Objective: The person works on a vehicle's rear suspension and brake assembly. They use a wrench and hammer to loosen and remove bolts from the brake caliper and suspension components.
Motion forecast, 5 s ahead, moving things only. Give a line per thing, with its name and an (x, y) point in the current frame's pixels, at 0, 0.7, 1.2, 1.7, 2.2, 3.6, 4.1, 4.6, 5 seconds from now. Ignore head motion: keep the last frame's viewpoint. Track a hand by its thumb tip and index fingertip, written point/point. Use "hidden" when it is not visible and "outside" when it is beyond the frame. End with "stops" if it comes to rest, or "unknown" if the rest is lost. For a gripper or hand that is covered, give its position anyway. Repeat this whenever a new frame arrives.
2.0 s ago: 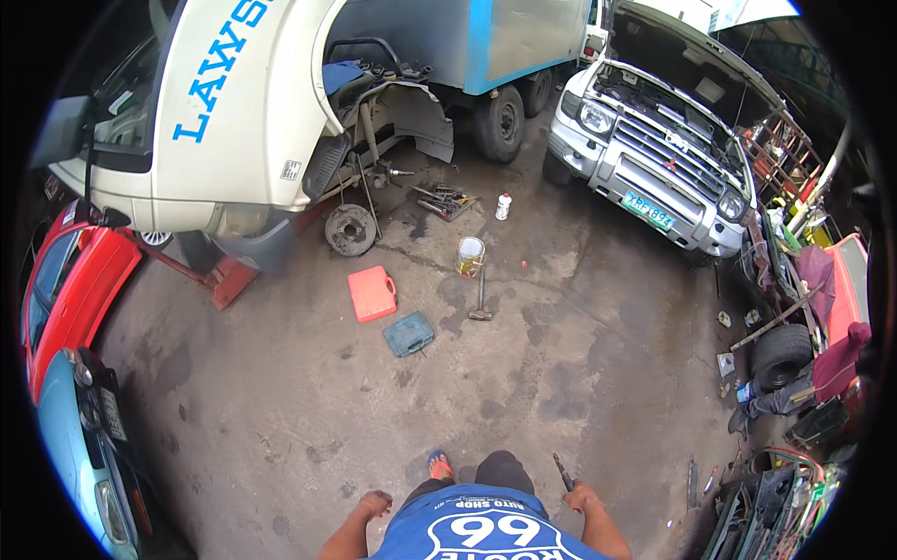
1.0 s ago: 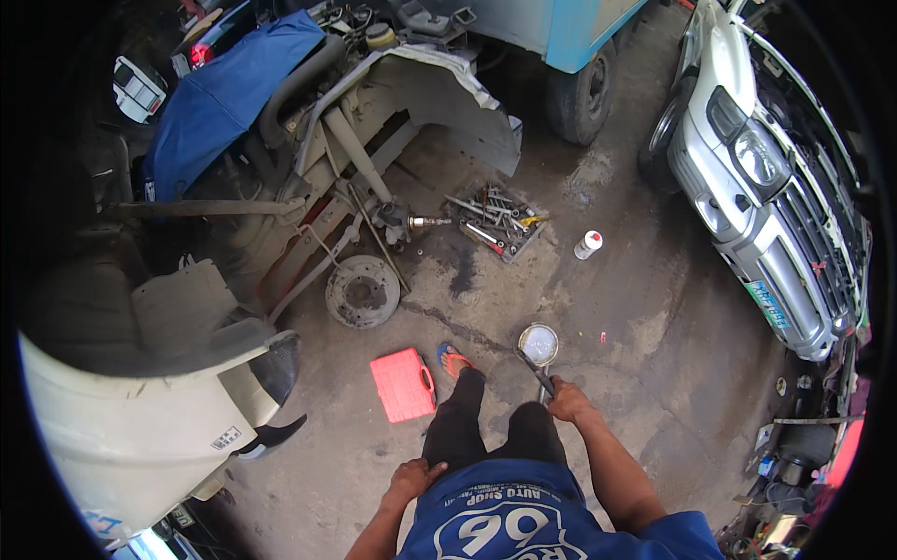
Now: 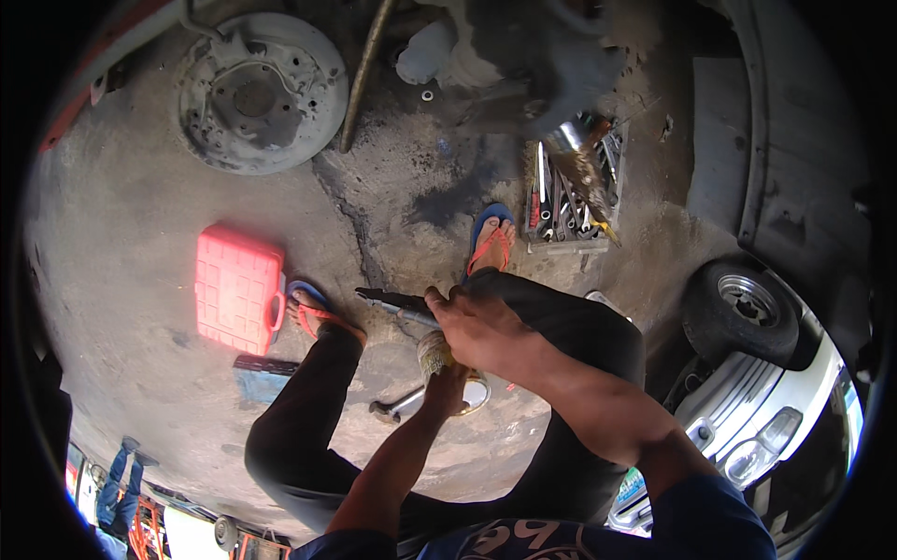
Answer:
black-handled pliers: (404, 304) (344, 282) (369, 162) (380, 105) (378, 54) (334, 50) (323, 58) (298, 47) (299, 43)
yellow metal can: (453, 375) (411, 353) (409, 354) stops
left hand: (464, 405)/(468, 366) (428, 378)/(433, 356) (430, 357)/(431, 344) (373, 324)/(360, 281) (411, 303)/(413, 277) (364, 345)/(357, 323) (370, 351)/(364, 324) (326, 379)/(309, 345) (333, 379)/(321, 337)
right hand: (456, 326)/(438, 292) (403, 286)/(380, 257) (380, 214)/(393, 204) (355, 128)/(367, 124) (342, 75)/(352, 73) (300, 54)/(304, 76) (291, 62)/(299, 64) (274, 33)/(273, 57) (278, 45)/(279, 59)

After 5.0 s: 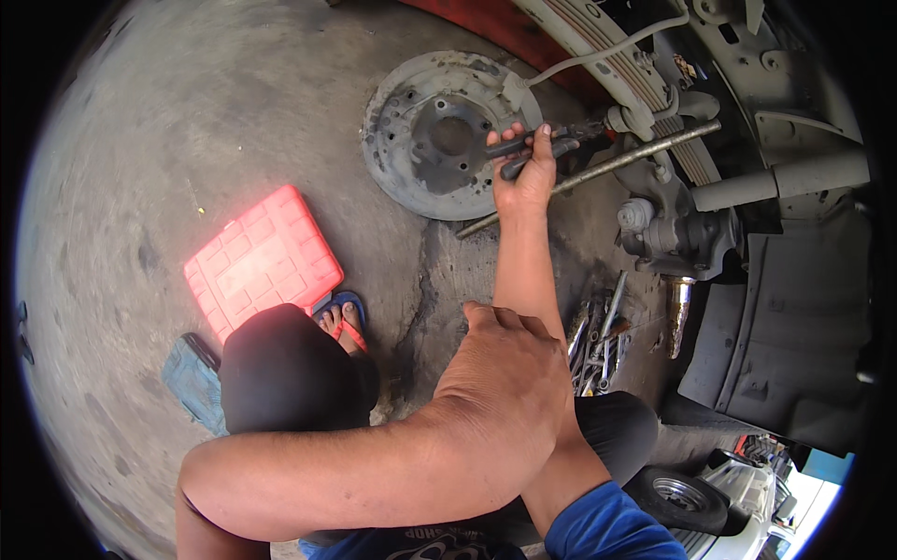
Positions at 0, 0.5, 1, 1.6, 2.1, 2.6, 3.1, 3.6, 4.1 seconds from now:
black-handled pliers: (558, 141) (546, 135) (551, 172) (556, 195) (559, 212) (563, 176) (561, 158) (545, 125) (554, 140)
left hand: (503, 397)/(515, 349) (536, 427)/(528, 392) (477, 405)/(478, 370) (610, 115)/(614, 111) (613, 121)/(608, 125) (578, 142)/(581, 159) (571, 131)/(558, 146) (541, 134)/(521, 128) (532, 135)/(532, 136)
right hand: (546, 128)/(533, 136) (558, 120)/(537, 122) (550, 166)/(540, 164) (471, 302)/(474, 298) (527, 238)/(531, 233) (586, 187)/(564, 176) (579, 156)/(556, 144) (579, 119)/(539, 118) (578, 146)/(560, 139)

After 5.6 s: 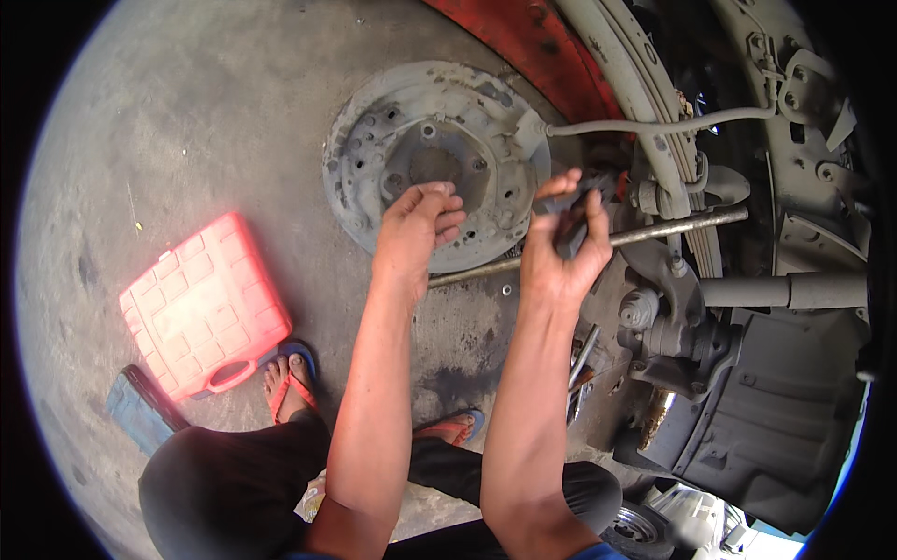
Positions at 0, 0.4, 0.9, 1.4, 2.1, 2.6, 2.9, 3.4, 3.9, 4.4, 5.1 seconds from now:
black-handled pliers: (577, 206) (566, 202) (566, 189) (584, 187) (587, 196) (581, 193) (573, 232) (553, 353) (532, 363) (567, 255) (533, 238)
round gray brake backing plate: (435, 168) (435, 168) (435, 168) (435, 168) (435, 168) (435, 168) (435, 168) (435, 166) (418, 136) (431, 146) (431, 146)
left hand: (444, 186)/(453, 186) (465, 198)/(473, 198) (469, 208)/(477, 210) (482, 223)/(490, 223) (482, 221)/(490, 225) (482, 221)/(490, 224) (481, 197)/(478, 187) (585, 94)/(540, 96) (574, 84)/(539, 84) (579, 280)/(558, 262) (523, 287)/(507, 253)
right hand: (599, 191)/(594, 183) (587, 191)/(583, 185) (579, 177)/(581, 177) (601, 178)/(603, 178) (591, 188)/(597, 196) (596, 182)/(594, 175) (574, 235)/(565, 228) (558, 403)/(572, 361) (527, 413)/(544, 373) (518, 317)/(572, 275) (615, 508)/(634, 487)

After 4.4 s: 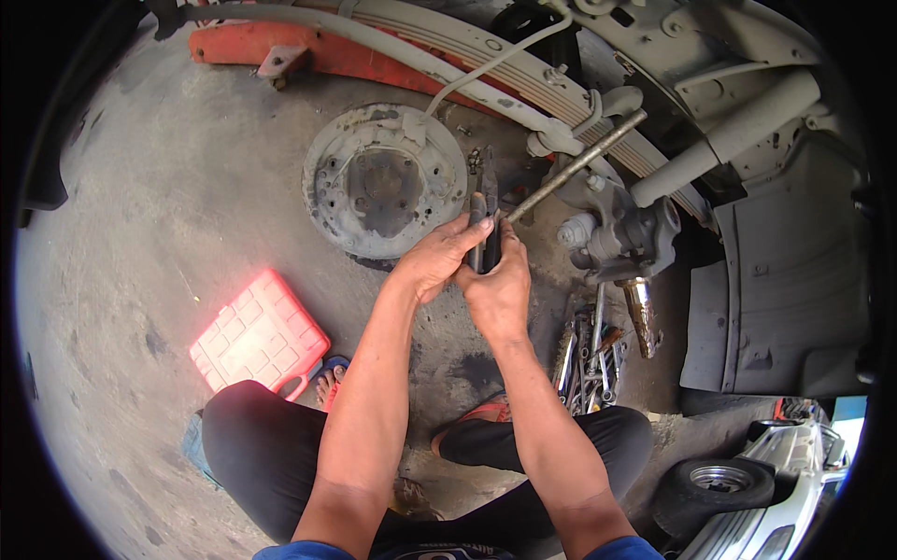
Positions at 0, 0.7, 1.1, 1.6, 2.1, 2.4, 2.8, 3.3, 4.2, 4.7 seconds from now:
black-handled pliers: (485, 210) (462, 210) (467, 189) (473, 164) (478, 141) (481, 139) (484, 138) (488, 137) (510, 140) (529, 140)
left hand: (489, 219)/(491, 221) (466, 245)/(453, 229) (472, 146)/(464, 157) (480, 142)/(470, 153) (464, 159)/(455, 164) (478, 132)/(471, 144) (479, 139)/(476, 144) (477, 139)/(473, 151) (520, 141)/(523, 138) (546, 135)/(545, 137)
right hand: (465, 264)/(501, 225) (636, 422)/(645, 393) (644, 449)/(650, 428) stops

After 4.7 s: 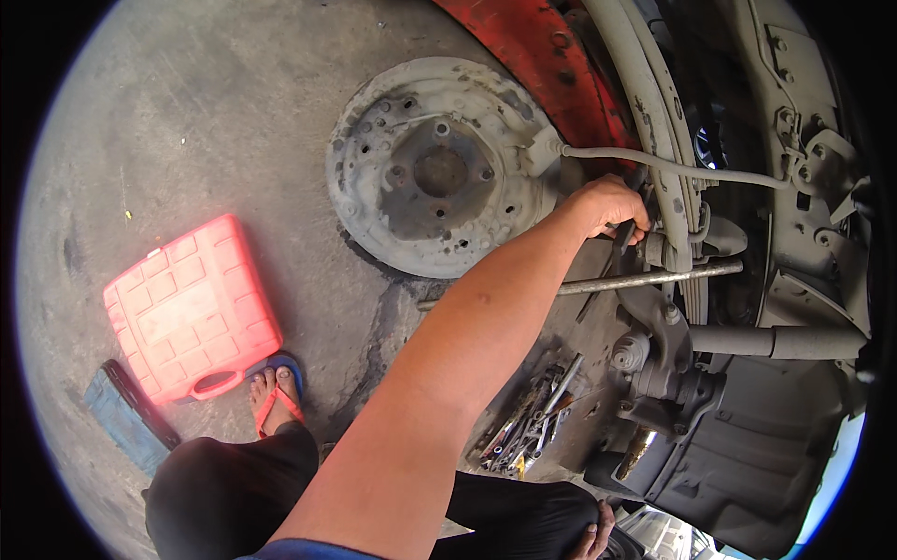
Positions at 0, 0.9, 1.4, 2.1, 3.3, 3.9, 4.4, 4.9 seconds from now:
black-handled pliers: (626, 217) (618, 199) (611, 212) (601, 232) hidden hidden hidden hidden
left hand: (649, 227)/(644, 225) (624, 221)/(620, 219) (593, 210)/(593, 204) (562, 257)/(558, 243) (573, 239)/(568, 235) (599, 209)/(598, 198) (596, 211)/(595, 194) (614, 205)/(609, 197)

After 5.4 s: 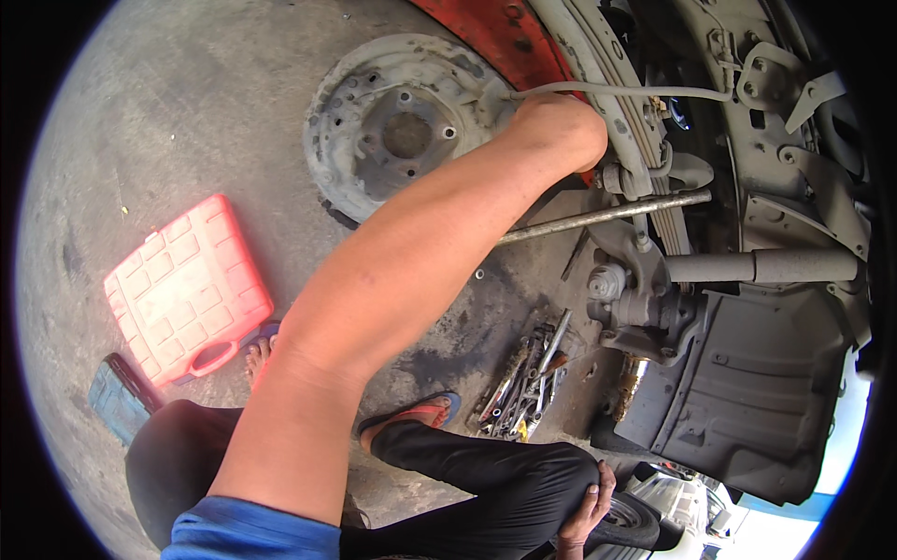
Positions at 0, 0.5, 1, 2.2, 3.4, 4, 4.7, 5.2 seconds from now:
black-handled pliers: hidden hidden hidden hidden hidden hidden (479, 265) (557, 317)
left hand: (556, 154)/(554, 145) (551, 149)/(549, 146) (562, 148)/(562, 138) (558, 145)/(558, 133) (550, 144)/(546, 141) (546, 146)/(547, 143) (481, 250)/(479, 259) (529, 353)/(533, 309)

